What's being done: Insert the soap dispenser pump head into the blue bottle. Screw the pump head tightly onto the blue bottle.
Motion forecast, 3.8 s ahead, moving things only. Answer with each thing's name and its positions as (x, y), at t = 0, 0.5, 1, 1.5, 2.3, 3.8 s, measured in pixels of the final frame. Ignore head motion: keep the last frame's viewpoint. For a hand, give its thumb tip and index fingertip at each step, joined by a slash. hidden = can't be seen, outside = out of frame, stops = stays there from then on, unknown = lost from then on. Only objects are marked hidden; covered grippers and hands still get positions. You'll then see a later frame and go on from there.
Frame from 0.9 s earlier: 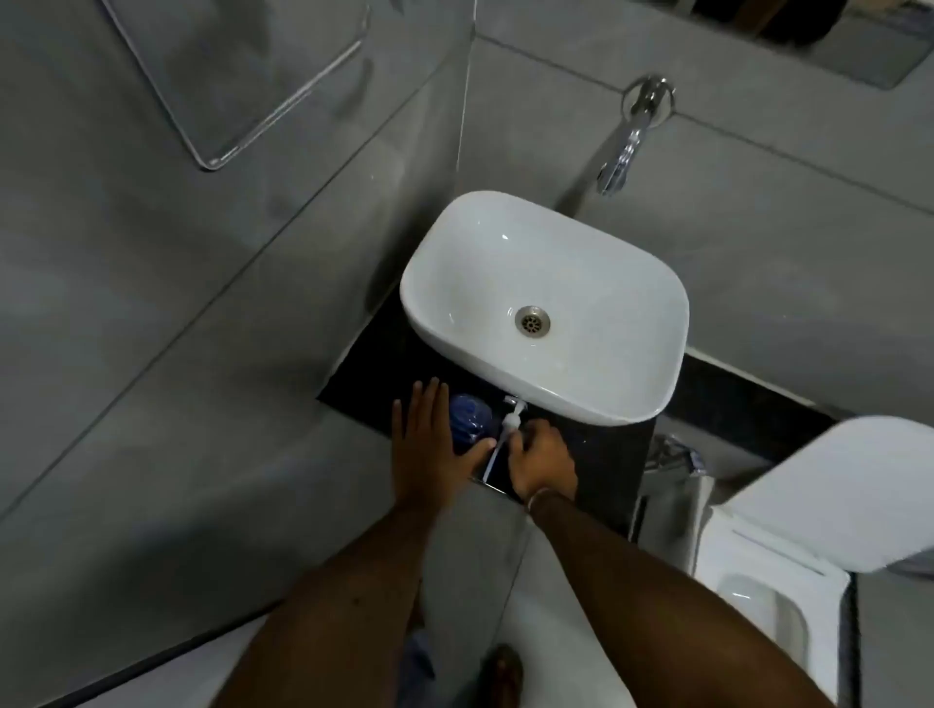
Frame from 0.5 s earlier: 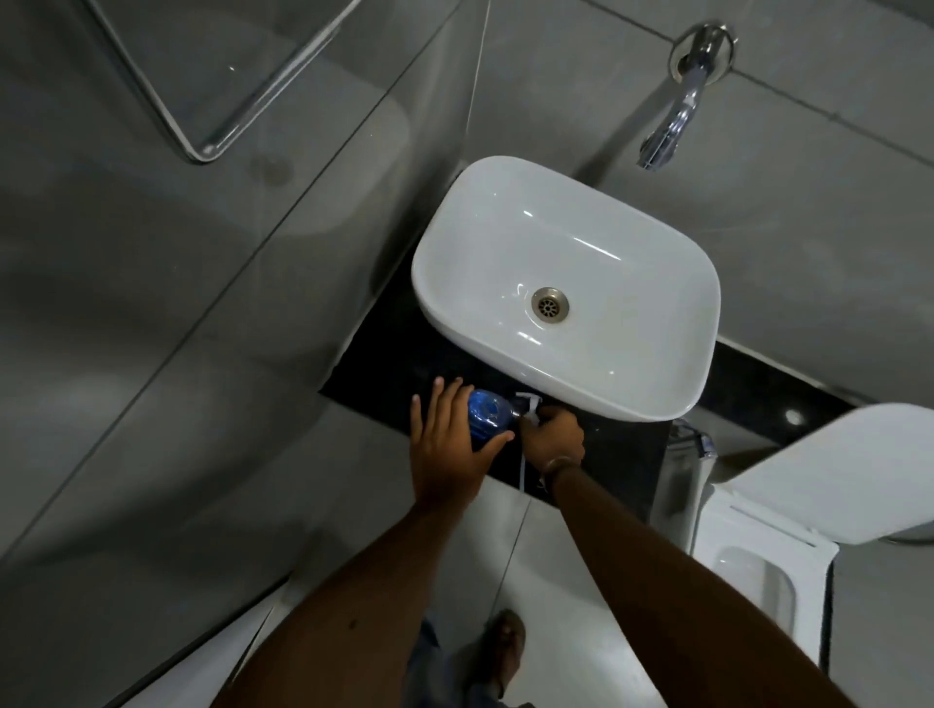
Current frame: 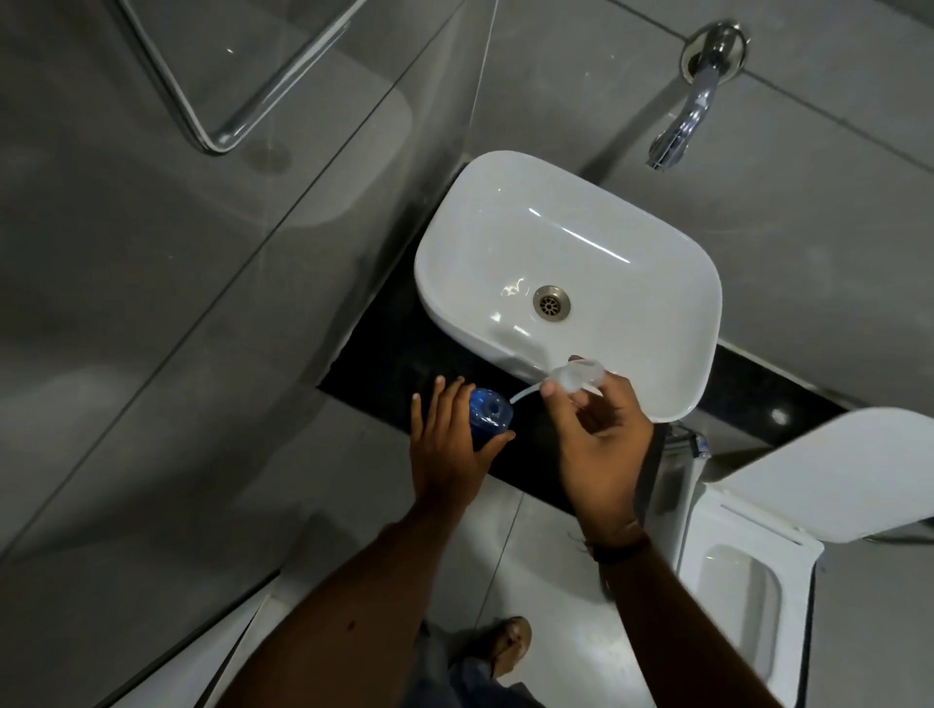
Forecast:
white soap pump head: (574, 378) (506, 408) (497, 398) stops
left hand: (509, 431)/(464, 389) (501, 423)/(466, 391) (498, 425)/(464, 390) (483, 420)/(463, 389) (503, 422)/(464, 390) (494, 424)/(465, 391)
right hand: (552, 386)/(564, 365) (492, 416)/(501, 389) (488, 414)/(496, 389) (470, 431)/(494, 393) (481, 417)/(492, 400) (480, 427)/(497, 383)

